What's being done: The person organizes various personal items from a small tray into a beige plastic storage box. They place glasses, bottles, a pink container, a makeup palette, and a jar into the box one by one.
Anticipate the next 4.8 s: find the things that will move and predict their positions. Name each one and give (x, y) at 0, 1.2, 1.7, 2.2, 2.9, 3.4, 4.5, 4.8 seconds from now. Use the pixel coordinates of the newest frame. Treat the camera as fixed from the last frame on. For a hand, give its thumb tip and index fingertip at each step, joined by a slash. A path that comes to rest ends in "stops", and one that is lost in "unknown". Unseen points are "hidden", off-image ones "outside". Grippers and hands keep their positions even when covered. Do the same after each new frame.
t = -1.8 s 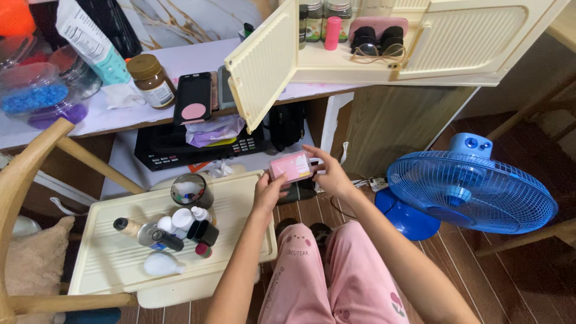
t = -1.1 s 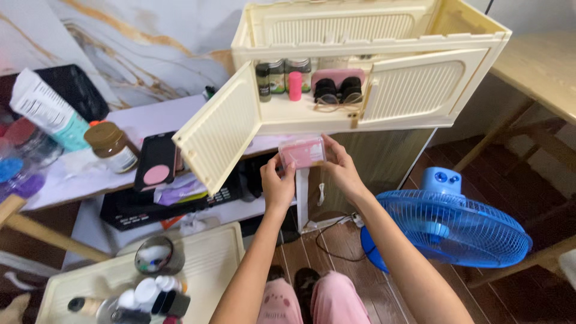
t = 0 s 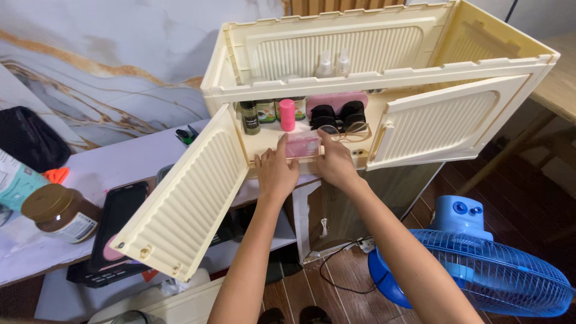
small pink plastic case: (302, 145) (371, 140) (399, 138) (402, 135) (385, 117) (377, 114) (392, 108) (392, 108)
beige ribbed storage box door with latch: (441, 124) (494, 157) (567, 171) (443, 116) stops
left hand: (296, 159)/(283, 132) (359, 152)/(353, 135) (387, 144)/(380, 129) (387, 138)/(382, 123) (377, 131)/(373, 114) (371, 126)/(369, 112) (340, 155)/(339, 148) (286, 197)/(291, 188)
right hand: (321, 154)/(321, 127) (423, 166)/(486, 153) (452, 156)/(508, 139) (410, 139)/(424, 115) (391, 127)/(393, 108) (389, 122)/(393, 93) (373, 154)/(377, 122) (330, 199)/(330, 170)

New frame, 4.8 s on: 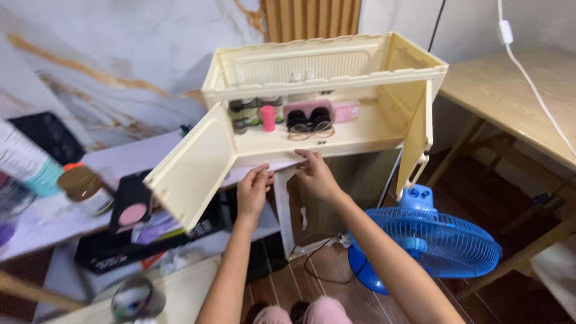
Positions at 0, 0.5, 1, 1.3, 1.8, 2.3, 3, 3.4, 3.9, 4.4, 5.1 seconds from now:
small white spray bottle: hidden outside outside outside outside (161, 314) (220, 269) (247, 242) (262, 189) (271, 157) (251, 69)
left hand: (264, 172)/(268, 167) (211, 238)/(216, 230) (154, 301)/(152, 295) (153, 323)/(150, 315) (169, 315)/(162, 312) (168, 297)/(162, 296) (215, 248)/(214, 246) (250, 231)/(241, 224) (268, 187)/(261, 184) (268, 148)/(267, 150) (253, 65)/(254, 73)
right hand: (298, 173)/(297, 152) (249, 235)/(244, 223) (212, 287)/(206, 276) (194, 316)/(186, 305) outside/(185, 313) (191, 315)/(191, 290) (228, 273)/(225, 256) (253, 245)/(249, 229) (269, 200)/(265, 192) (274, 172)/(272, 163) (260, 111)/(259, 112)

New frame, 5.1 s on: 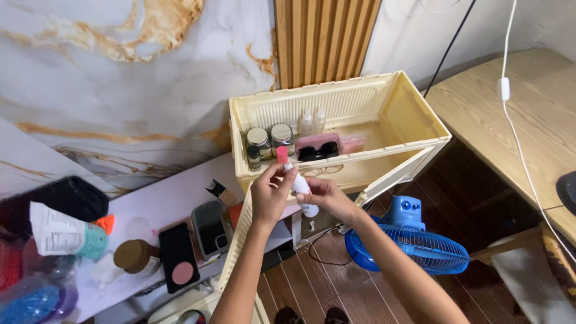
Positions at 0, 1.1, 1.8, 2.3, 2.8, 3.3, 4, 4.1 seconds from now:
small white spray bottle: (301, 190) (337, 116) (330, 118) (331, 129) (331, 132) (329, 131) stops
left hand: (295, 170)/(292, 167) (321, 124)/(316, 111) (309, 125)/(306, 114) (303, 124)/(303, 122) (323, 126)/(320, 114) (315, 125)/(315, 124) (315, 123)/(315, 118) (317, 124)/(316, 117)
right hand: (299, 197)/(292, 188) (333, 116)/(337, 108) (327, 119)/(329, 113) (330, 131)/(329, 125) (329, 136)/(327, 129) (324, 134)/(325, 127) stops

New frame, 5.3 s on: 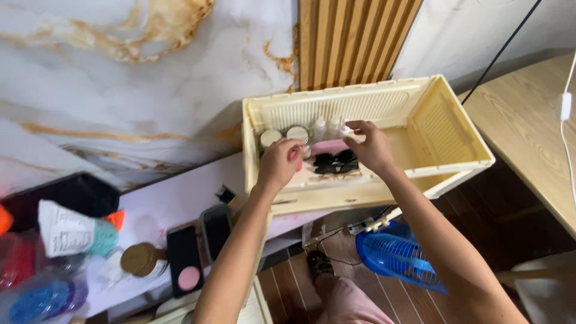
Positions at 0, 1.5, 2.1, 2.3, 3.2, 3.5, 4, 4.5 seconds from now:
Gonutt spread jar with gold lid: (143, 260) (143, 260) (143, 260) (143, 260) (143, 260) (156, 255) (156, 251) (146, 256)
left hand: (302, 150)/(302, 144) (172, 289)/(210, 266) outside/(207, 294) outside/(190, 308) (125, 277)/(140, 264) (128, 261)/(143, 252) (131, 263)/(149, 252) (136, 273)/(144, 262)
right hand: (346, 140)/(349, 125) (286, 241)/(269, 239) (298, 268)/(281, 266) (278, 282)/(262, 280) (175, 263)/(176, 255) (162, 259)/(171, 233) (160, 263)/(155, 231) (150, 269)/(144, 240)

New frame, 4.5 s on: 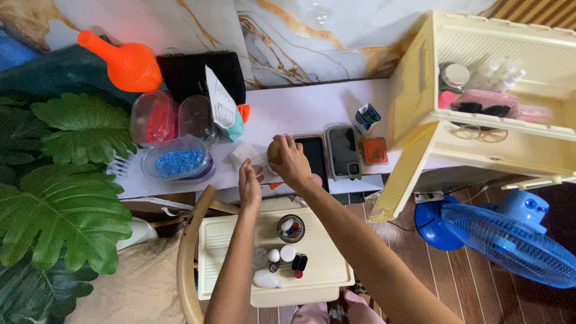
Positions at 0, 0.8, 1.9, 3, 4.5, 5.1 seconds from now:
Gonutt spread jar with gold lid: (278, 153) (313, 161) outside outside (568, 83) (528, 103)
left hand: (249, 168)/(250, 162) (268, 152)/(283, 150) (562, 147)/(510, 123) (564, 112)/(556, 73) (481, 147)/(493, 135) (487, 149)/(493, 135)
right hand: (272, 167)/(275, 138) (317, 170)/(334, 121) outside outside (522, 108)/(531, 89) (504, 129)/(508, 113)

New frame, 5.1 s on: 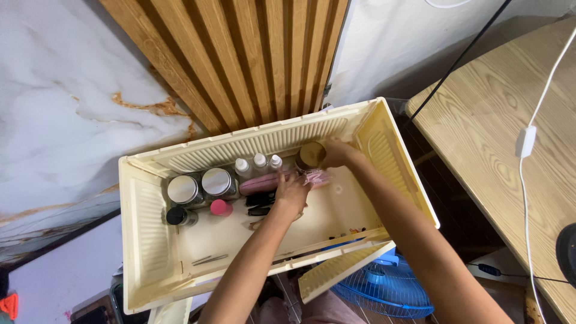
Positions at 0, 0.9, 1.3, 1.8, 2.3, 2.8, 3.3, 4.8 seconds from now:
small blue carton with green bottle: (118, 277) (118, 277) (118, 277) (118, 277) (118, 277) (106, 282) (122, 279) (61, 236)
left hand: (304, 207)/(309, 184) (300, 198)/(300, 181) (267, 187)/(275, 180) (125, 218)/(130, 202) (59, 273)/(19, 240) (138, 287)/(98, 253) (145, 280)/(122, 257) (111, 246)/outside
right hand: (322, 170)/(324, 147) (341, 172)/(342, 168) (327, 155)/(336, 152) (183, 200)/(186, 189) (34, 290)/(33, 276) (88, 268)/(118, 265) (110, 263)/(140, 262) (90, 227)/(109, 209)

